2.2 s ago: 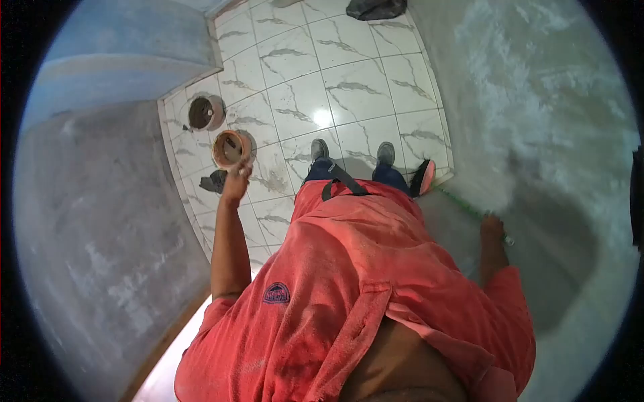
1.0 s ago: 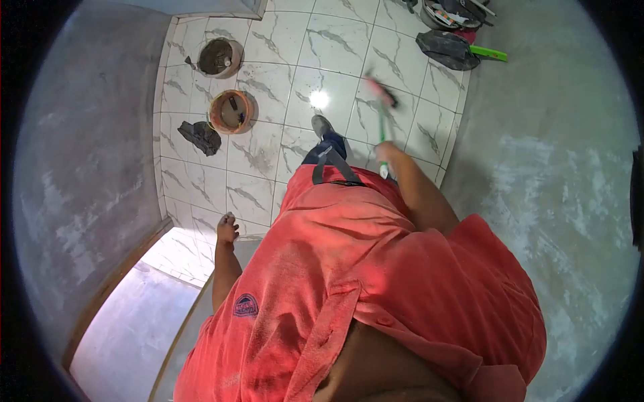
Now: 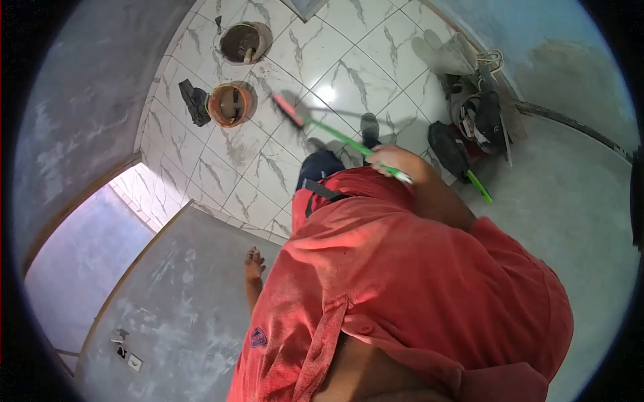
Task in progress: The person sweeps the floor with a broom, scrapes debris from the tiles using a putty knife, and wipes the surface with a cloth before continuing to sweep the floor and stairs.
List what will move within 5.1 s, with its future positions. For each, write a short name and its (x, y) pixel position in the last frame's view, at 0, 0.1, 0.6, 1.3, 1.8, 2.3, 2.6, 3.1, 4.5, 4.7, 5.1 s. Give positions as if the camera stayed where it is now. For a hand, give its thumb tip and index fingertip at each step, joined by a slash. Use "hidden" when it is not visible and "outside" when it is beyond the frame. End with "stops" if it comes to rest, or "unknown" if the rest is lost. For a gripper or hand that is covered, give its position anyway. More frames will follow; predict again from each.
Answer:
green-handled broom with pink head: (332, 132) (360, 96) (333, 107) outside (370, 3) outside (336, 21) (321, 96) (269, 180) (201, 177) (319, 213)
left hand: (258, 251)/(255, 247) (261, 252)/(258, 249) (223, 235)/(222, 231) (336, 180)/(325, 185) (337, 165)/(327, 173) (359, 183)/(350, 190) (379, 210)/(370, 214) (383, 242)/(381, 241) (383, 222)/(385, 220) (397, 212)/(401, 209) (421, 172)/(423, 166)
right hand: (369, 159)/(373, 163) (400, 144)/(402, 147) (358, 134)/(362, 137) outside/(398, 1) (382, 37)/(382, 36) (426, 26)/(425, 23) (344, 58)/(345, 59) (381, 87)/(384, 86) (267, 162)/(269, 161) (211, 167)/(213, 162) (270, 177)/(272, 179)

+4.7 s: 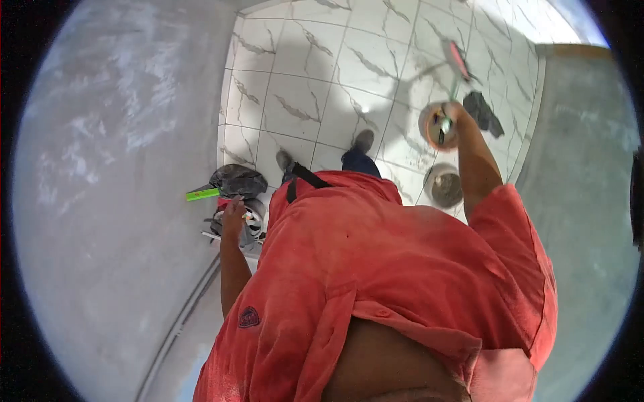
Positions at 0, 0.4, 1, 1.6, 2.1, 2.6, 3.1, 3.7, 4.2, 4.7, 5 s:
green-handled broom with pink head: (455, 88) (299, 136) (358, 43) (282, 24) outside outside (252, 3) outside outside outside outside
left hand: (242, 202)/(241, 197) (253, 225)/(254, 221) (169, 206)/(173, 205) (185, 158)/(190, 159) (199, 127)/(202, 126) (139, 80)/(143, 83) (154, 60)/(159, 63) (195, 51)/(198, 54) (209, 15)/(212, 18) (216, 19)/(216, 23) (217, 7)/(216, 8)
right hand: (443, 105)/(443, 108) (364, 164)/(363, 151) (384, 64)/(390, 63) (323, 16)/(326, 19) outside outside (291, 13)/(295, 13) outside outside (468, 7)/(475, 15) (424, 2)/(424, 4)

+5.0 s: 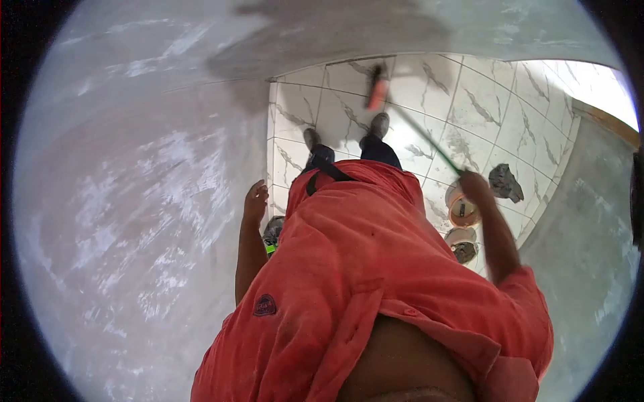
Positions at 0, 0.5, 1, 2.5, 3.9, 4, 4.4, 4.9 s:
green-handled broom with pink head: (421, 131) (475, 104) (406, 201) (435, 194) (535, 175) (520, 180) (513, 211) (524, 211)
left hand: (267, 192)/(264, 183) (265, 178)/(264, 171) (267, 93)/(271, 87) (426, 184)/(421, 184) (541, 156)/(539, 153) (523, 165)/(521, 163) (507, 205)/(506, 203) (525, 204)/(524, 201)
right hand: (460, 180)/(461, 175) (504, 141)/(509, 145) (340, 241)/(330, 245) (426, 265)/(427, 255) (413, 240)/(408, 236) (398, 231)/(392, 228) (364, 269)/(363, 264) (442, 286)/(440, 283)

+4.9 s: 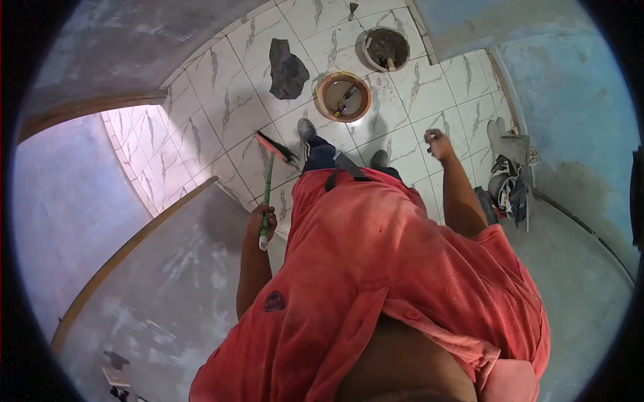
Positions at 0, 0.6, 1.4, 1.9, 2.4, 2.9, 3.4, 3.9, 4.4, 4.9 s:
green-handled broom with pink head: (269, 181) (266, 154) (267, 146) (255, 162) (257, 203) (280, 207) (272, 199) (273, 165) (275, 154) (277, 166)
orange bucket: (343, 97) (343, 97) (343, 99) (340, 99) (341, 151) (334, 213) (335, 220) stops
grey bucket of mortar: (385, 49) (385, 49) (385, 49) (385, 49) (385, 49) (385, 49) (385, 49) (385, 49) (384, 51) (373, 120)
left hand: (266, 206)/(266, 205) (250, 197)/(246, 193) (249, 182)/(242, 180) (241, 195)/(236, 189) (243, 209)/(237, 202) (253, 215)/(249, 212) (256, 219)/(251, 214) (254, 215)/(246, 211) (254, 202)/(248, 199) (263, 206)/(256, 205)
right hand: (427, 136)/(426, 133) (413, 111)/(413, 115) (328, 75)/(322, 68) (348, 102)/(348, 96) (341, 172)/(342, 163) (334, 228)/(337, 222) (338, 233)/(337, 226) (390, 49)/(394, 38) (392, 52)/(395, 50) (383, 135)/(384, 130)

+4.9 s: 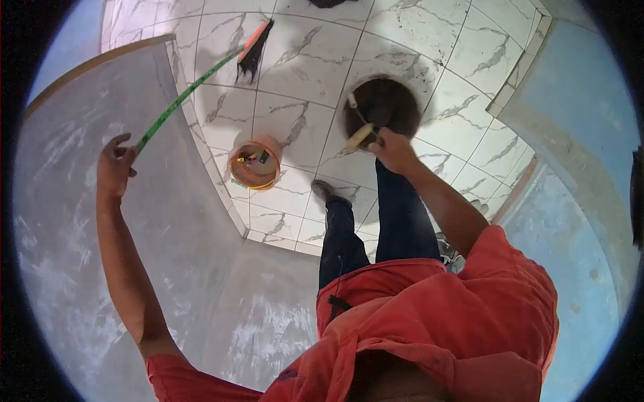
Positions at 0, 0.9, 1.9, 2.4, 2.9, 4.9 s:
green-handled broom with pink head: (193, 86) (203, 112) (476, 144) outside (560, 78) hidden
grey bucket of mortar: (381, 113) (308, 169) stops
left hand: (132, 148)/(129, 136) (173, 180)/(163, 166) (433, 143)/(434, 126) outside (595, 55)/(584, 34) unknown
right hand: (374, 146)/(382, 138) (360, 175)/(361, 170) (493, 266)/(490, 261) (474, 169)/(470, 162) (536, 71)/(531, 66) unknown

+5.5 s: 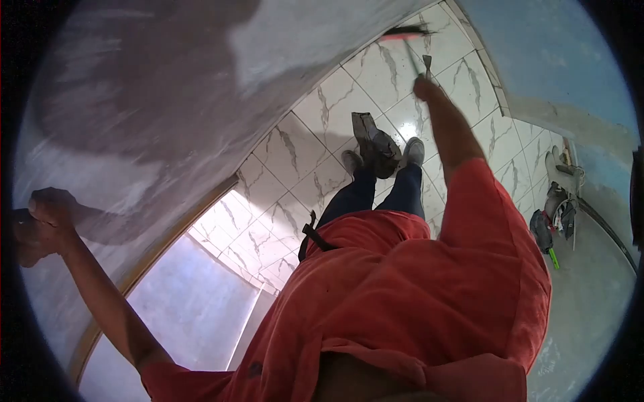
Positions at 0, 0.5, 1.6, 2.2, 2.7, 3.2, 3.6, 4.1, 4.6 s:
green-handled broom with pink head: (413, 60) (442, 80) (450, 62) (484, 99) (449, 131) (447, 120) (432, 104) stops
crumpled black plastic bag: (375, 147) (375, 147) (375, 147) (375, 147) (375, 147) (375, 147) (375, 147) (377, 148) (386, 124)
putty knife: (428, 65) (428, 65) (428, 65) (428, 65) (428, 65) (428, 65) (428, 65) (395, 115) (401, 119)
right hand: (415, 93)/(418, 86) (468, 135)/(470, 122) (452, 109)/(454, 104) (501, 168)/(501, 155) (447, 203)/(451, 203) (448, 186)/(449, 187) (402, 123)/(399, 117) (404, 111)/(403, 109) (400, 113)/(399, 118)

